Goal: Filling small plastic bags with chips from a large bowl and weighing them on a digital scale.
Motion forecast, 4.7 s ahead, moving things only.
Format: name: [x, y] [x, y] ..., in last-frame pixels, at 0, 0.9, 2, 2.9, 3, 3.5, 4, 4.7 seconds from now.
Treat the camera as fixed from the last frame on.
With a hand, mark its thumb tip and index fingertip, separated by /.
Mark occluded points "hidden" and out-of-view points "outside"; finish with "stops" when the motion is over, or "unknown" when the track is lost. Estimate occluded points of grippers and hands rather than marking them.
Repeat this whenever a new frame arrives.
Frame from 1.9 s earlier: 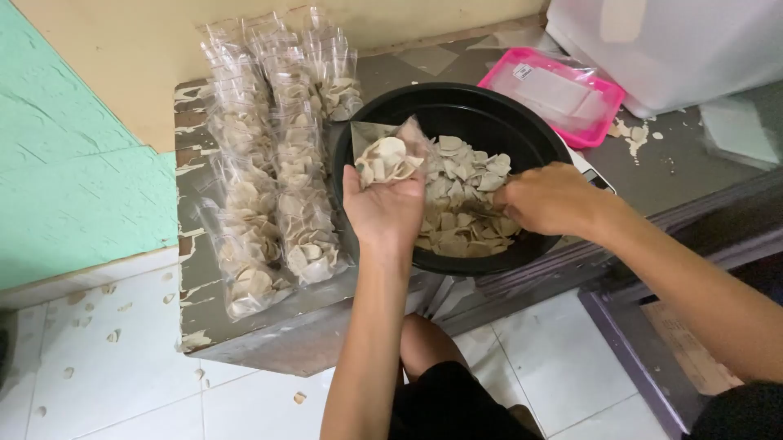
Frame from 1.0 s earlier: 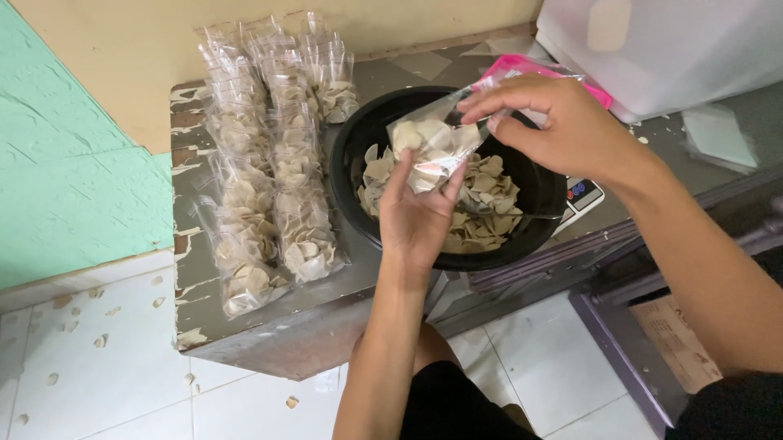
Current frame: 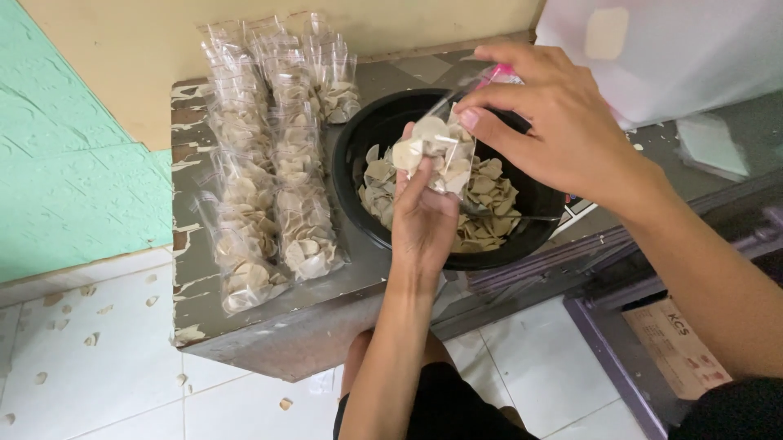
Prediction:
small clear plastic bag of chips: [438, 149] [445, 167] [437, 154] [546, 118] [585, 97] [559, 133] [556, 148] [555, 151]
left hand: [427, 160]/[412, 124] [425, 165]/[444, 139] [436, 162]/[425, 132] [397, 166]/[389, 147] [398, 165]/[389, 147] [408, 164]/[399, 145] [412, 162]/[406, 149] [383, 176]/[387, 159]
right hand: [467, 118]/[459, 113] [430, 112]/[436, 113] [452, 145]/[453, 138] [575, 82]/[571, 87] [621, 63]/[615, 64] [581, 122]/[572, 122] [579, 139]/[577, 133] [640, 266]/[627, 261]

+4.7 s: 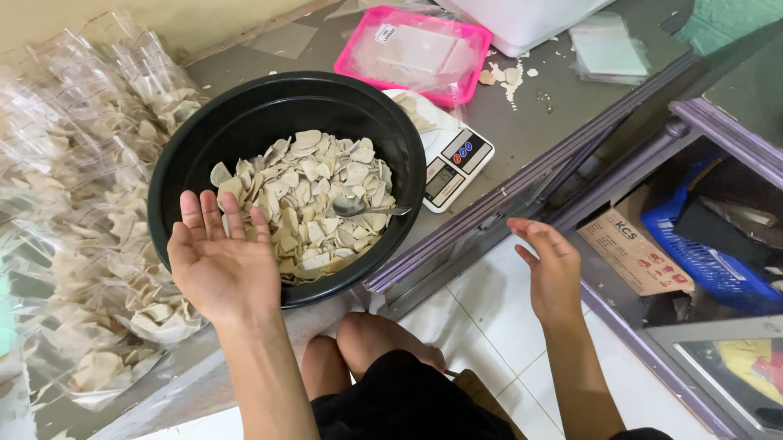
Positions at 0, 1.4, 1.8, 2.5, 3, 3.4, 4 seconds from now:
metal spoon: [368, 209] [368, 209] [368, 209] [356, 199] [342, 218] [342, 218] [330, 199]
right hand: [529, 227]/[517, 224] [517, 250]/[503, 249] [486, 233]/[480, 213] [377, 180]/[386, 181] [358, 100]/[364, 109] [434, 93]/[434, 101] [374, 198]/[376, 192]

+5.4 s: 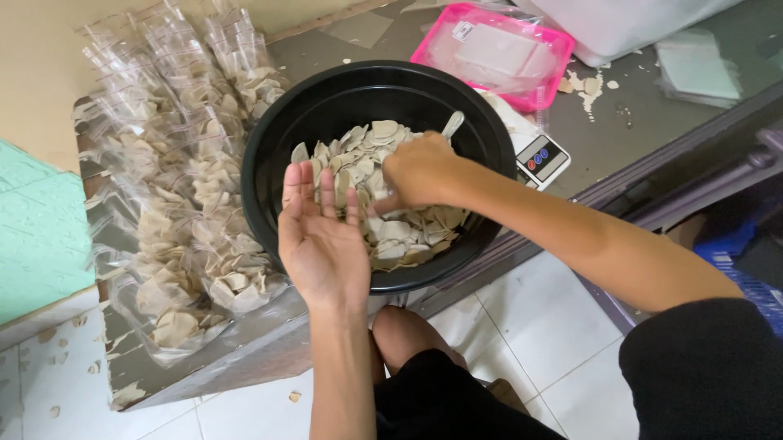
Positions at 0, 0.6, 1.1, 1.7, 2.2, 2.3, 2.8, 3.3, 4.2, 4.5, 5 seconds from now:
small clear plastic bag of chips: [511, 117] [511, 117] [511, 117] [511, 117] [511, 117] [511, 117] [511, 117] [511, 117] [549, 84] [596, 27] [363, 258]
metal spoon: [428, 156] [590, 53] [601, 82] [579, 87] [598, 76] [621, 64] [454, 146] [427, 178] [427, 178] [427, 178] hidden
left hand: [295, 201]/[291, 163] [294, 202]/[292, 169] [300, 198]/[292, 172] [299, 194]/[292, 170] [298, 196]/[293, 171] [299, 195]/[293, 171] [295, 200]/[289, 172] [293, 201]/[288, 172] [293, 200]/[293, 167] [363, 189]/[365, 163] [379, 255]/[374, 200]
right hand: [375, 214]/[405, 198] [504, 74]/[559, 93] [530, 102]/[582, 105] [532, 86]/[562, 106] [562, 71]/[580, 94] [596, 59]/[604, 81] [403, 171]/[451, 179] [515, 47]/[523, 75] [554, 54]/[556, 41] outside [429, 257]/[397, 203]

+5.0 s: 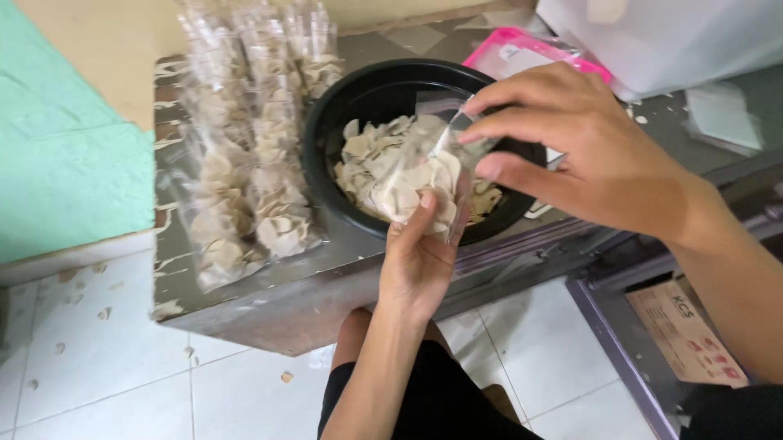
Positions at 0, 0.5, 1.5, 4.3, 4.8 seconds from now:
small clear plastic bag of chips: [425, 186] [401, 227] [404, 225] [329, 80] [329, 80]
left hand: [430, 197]/[426, 161] [389, 230]/[410, 200] [396, 255]/[409, 216] unknown
right hand: [490, 170]/[461, 144] [421, 204]/[426, 204] [408, 194]/[403, 190] [361, 31]/[344, 39] [619, 133]/[597, 118]

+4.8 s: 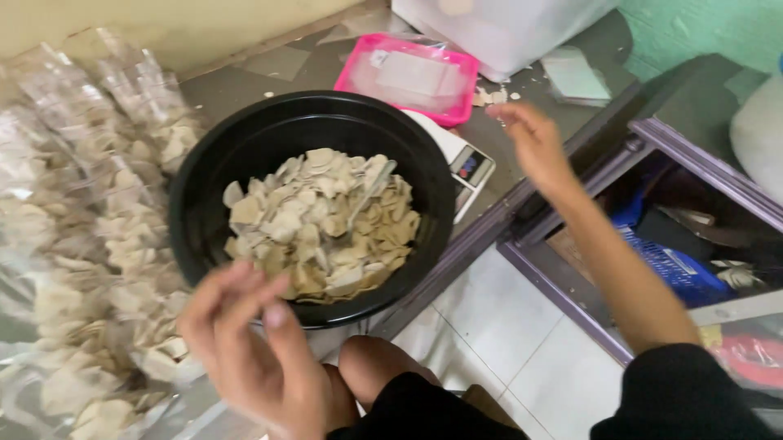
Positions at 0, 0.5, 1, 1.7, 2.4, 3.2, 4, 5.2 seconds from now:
left hand: [272, 308]/[282, 283] [337, 210]/[347, 192] [288, 225]/[300, 208] [282, 226]/[295, 209] stops
right hand: [513, 124]/[489, 113] [502, 180]/[487, 171] [503, 179]/[478, 181] [507, 175]/[479, 178] [497, 178]/[479, 179] [530, 174]/[514, 158] [532, 174]/[513, 158] [529, 174]/[509, 162]

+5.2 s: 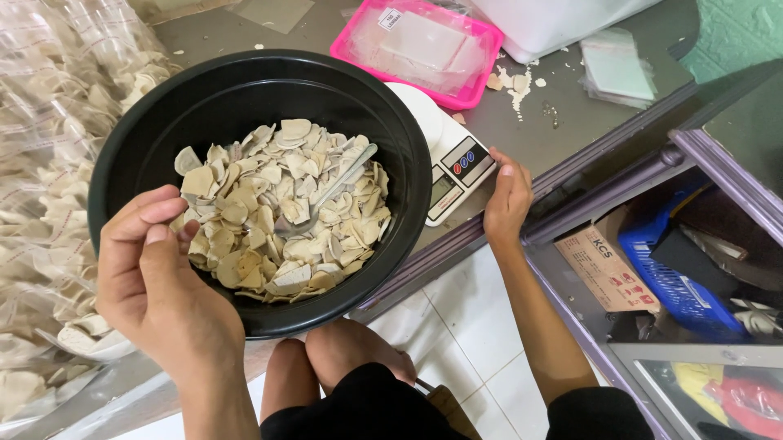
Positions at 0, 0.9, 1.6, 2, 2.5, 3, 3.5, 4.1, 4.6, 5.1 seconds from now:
left hand: [161, 230]/[174, 212] [160, 232]/[173, 212] [160, 230]/[177, 213] [157, 215]/[179, 204] [164, 215]/[185, 205] [165, 212]/[185, 202] [164, 214]/[183, 203] [165, 226]/[181, 207] stops
right hand: [510, 169]/[491, 152] [509, 169]/[491, 153] [509, 103]/[510, 86] [450, 38]/[444, 19] [436, 57]/[430, 60] [432, 54]/[432, 42] [442, 58]/[435, 48] [490, 167]/[457, 162] stops

